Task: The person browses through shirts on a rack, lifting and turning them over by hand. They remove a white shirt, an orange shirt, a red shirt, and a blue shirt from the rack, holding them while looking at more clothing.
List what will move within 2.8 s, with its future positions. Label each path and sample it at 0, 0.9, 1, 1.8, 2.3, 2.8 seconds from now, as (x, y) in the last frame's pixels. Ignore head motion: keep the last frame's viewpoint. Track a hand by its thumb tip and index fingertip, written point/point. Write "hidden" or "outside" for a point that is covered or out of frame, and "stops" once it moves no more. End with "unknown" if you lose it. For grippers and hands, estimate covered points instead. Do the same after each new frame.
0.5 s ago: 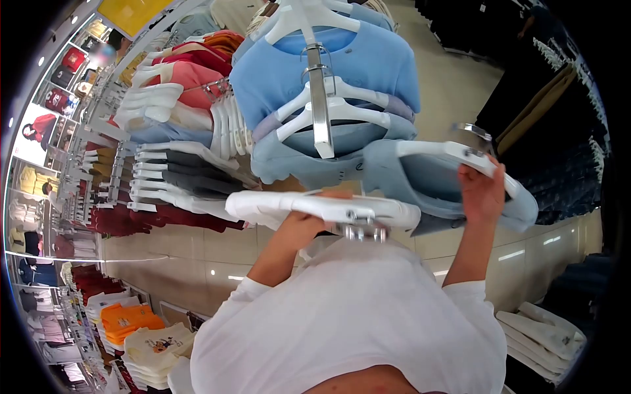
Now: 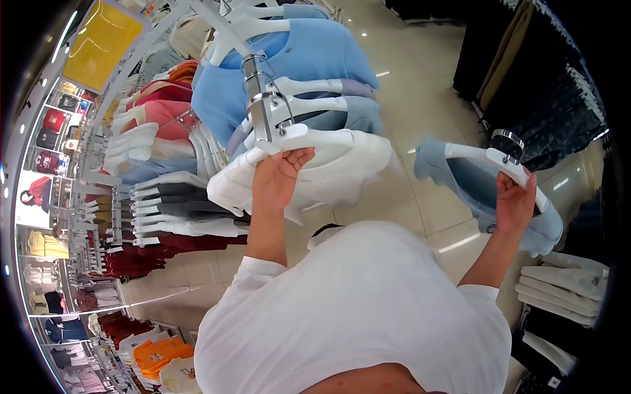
white shirt on hanger: (311, 169) (319, 156) stops
light blue shirt on hanger: (485, 192) (449, 186) (444, 183) (353, 236) (266, 309) (208, 343)
left hand: (272, 151)/(293, 135) (281, 151)/(299, 143) (306, 160)/(313, 150) (313, 251)/(302, 238) (258, 309)/(249, 305) (201, 347)/(195, 346)
right hand: (534, 179)/(518, 164) (499, 156)/(476, 150) (493, 152)/(468, 148) (352, 222)/(331, 223) (261, 297)/(258, 296) (215, 301)/(203, 289)

